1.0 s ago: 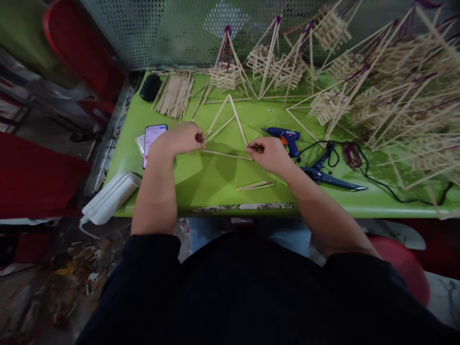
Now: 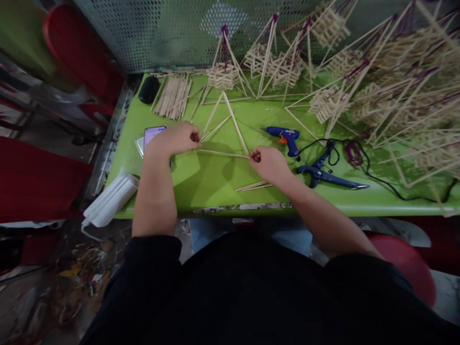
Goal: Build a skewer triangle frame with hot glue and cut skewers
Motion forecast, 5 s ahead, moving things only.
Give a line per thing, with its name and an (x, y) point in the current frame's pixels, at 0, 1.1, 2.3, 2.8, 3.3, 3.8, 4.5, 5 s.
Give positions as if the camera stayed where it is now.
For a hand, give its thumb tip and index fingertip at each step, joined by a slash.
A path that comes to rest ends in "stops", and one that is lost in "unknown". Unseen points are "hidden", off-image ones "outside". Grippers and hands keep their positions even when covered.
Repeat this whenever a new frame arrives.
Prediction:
triangular pyramid skewer frame: (225, 128) (215, 114) stops
left hand: (200, 147)/(197, 147) (197, 136)/(193, 135) (188, 140)/(194, 134) (189, 141)/(191, 134) (188, 142)/(191, 137) (188, 142)/(196, 130) stops
right hand: (251, 160)/(251, 161) (247, 139)/(246, 142) (247, 141)/(241, 131) (248, 139)/(240, 131) (248, 137)/(239, 131) (245, 139)/(235, 130) (244, 141)/(236, 134) (245, 141)/(236, 133)

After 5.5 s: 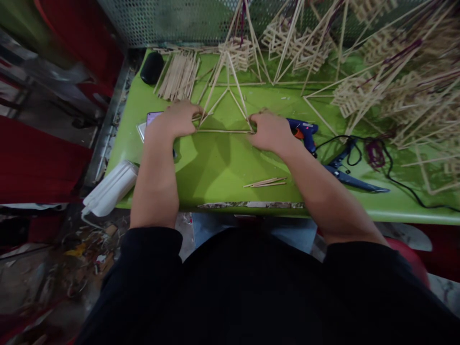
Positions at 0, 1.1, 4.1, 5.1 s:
right hand: (248, 135)/(250, 130) (247, 136)/(249, 128) (410, 228)/(386, 214) (353, 178)/(353, 172)

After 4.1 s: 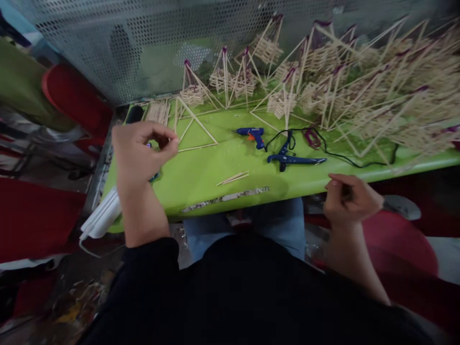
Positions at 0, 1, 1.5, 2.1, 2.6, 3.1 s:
pair of short wooden sticks: hidden hidden hidden (118, 121) (174, 186) (173, 188)
left hand: (174, 138)/(175, 141) (73, 267)/(78, 259) unknown
right hand: (332, 180)/(321, 176) (303, 160)/(304, 156) stops

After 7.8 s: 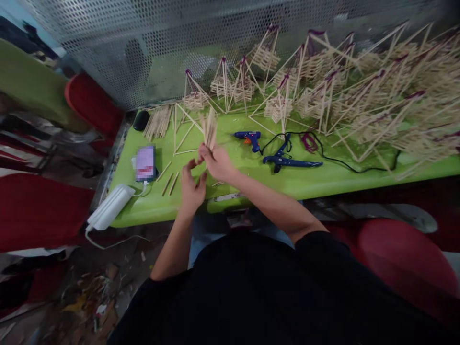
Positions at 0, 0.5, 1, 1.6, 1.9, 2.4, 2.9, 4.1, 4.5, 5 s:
bundle of long bamboo skewers: (210, 134) (213, 160) (215, 161) (223, 164) stops
long bamboo skewer: hidden hidden hidden hidden (239, 140) (255, 141) (257, 142) (241, 116) (236, 125) (224, 125)
short wooden stick: hidden hidden hidden hidden (230, 179) (228, 171) (216, 177) (224, 126) (226, 137) (224, 139)
left hand: (205, 173)/(198, 162) (203, 175)/(205, 173) (211, 178)/(211, 176) (218, 182)/(218, 185) (219, 183)/(220, 181) (219, 176)/(219, 177) (209, 182)/(204, 183) (214, 129)/(208, 135) (229, 140)/(229, 137) (226, 141)/(225, 144)
right hand: (199, 144)/(196, 150) (216, 164)/(220, 160) (221, 164)/(224, 162) (224, 152)/(226, 154) (240, 146)/(242, 151) (253, 143)/(254, 150) (256, 140)/(253, 148) (232, 119)/(235, 136) (227, 125)/(230, 140) (226, 127)/(227, 126)

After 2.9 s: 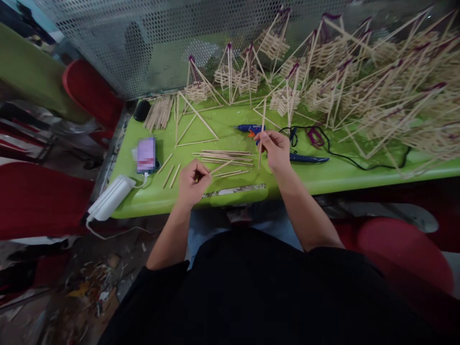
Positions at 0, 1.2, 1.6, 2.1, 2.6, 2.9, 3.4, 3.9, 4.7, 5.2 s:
dark blue cutting shears: (296, 158) (296, 158) (296, 158) (296, 158) (296, 158) (288, 159) (337, 144) (312, 140) (250, 95) (247, 129)
long bamboo skewer: (262, 134) (247, 107) (241, 116) (227, 117) (230, 115) (222, 109) (221, 107) (223, 109) (224, 107) (245, 119)
short wooden stick: (218, 170) (228, 117) (229, 129) (227, 132) (227, 131) (223, 126) (222, 126) (222, 127) (226, 129) (232, 140)
left hand: (211, 175)/(206, 176) (218, 119)/(211, 126) (233, 132)/(233, 129) (229, 133)/(228, 137) (225, 135)/(229, 133) (224, 130)/(225, 122) (223, 129)/(224, 125) (223, 132)/(223, 130) (228, 133)/(230, 131) (234, 139)/(238, 141)
right hand: (261, 132)/(257, 141) (237, 109)/(239, 127) (232, 115)/(234, 132) (230, 118)/(231, 117) (281, 120)/(277, 117) (298, 163)/(298, 159) (350, 154)/(351, 160) (302, 162)/(311, 161) (247, 119)/(239, 111) (253, 140)/(240, 118)

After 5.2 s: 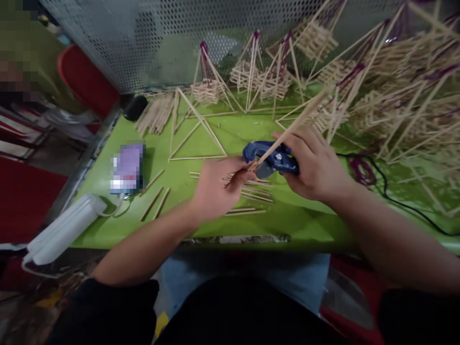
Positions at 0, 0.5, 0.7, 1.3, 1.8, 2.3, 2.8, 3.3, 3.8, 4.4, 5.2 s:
dark blue cutting shears: (277, 158) (273, 161) (270, 161) (266, 163) (265, 165) (265, 168) (184, 230) (180, 230) (176, 231) (235, 217) (269, 198)
long bamboo skewer: (277, 144) (280, 143) (274, 140) (269, 137) (263, 139) (261, 141) (178, 202) (189, 196) (173, 175) stops
short wooden stick: (249, 169) (246, 172) (245, 172) (243, 172) (240, 178) (243, 176) hidden hidden hidden hidden hidden
left hand: (253, 170)/(261, 176) (246, 170)/(253, 181) (249, 175)/(252, 183) (250, 174)/(248, 182) (255, 177)/(251, 176) (250, 173)/(248, 183) (170, 235)/(178, 242) (170, 222)/(172, 240) (168, 228)/(171, 232) (207, 198)/(206, 202) (229, 198)/(232, 194)
right hand: (279, 170)/(266, 138) (282, 168)/(265, 145) (280, 169)/(264, 146) (273, 175)/(264, 156) (267, 180)/(262, 169) (262, 180)/(276, 183) (184, 241)/(213, 235) unknown

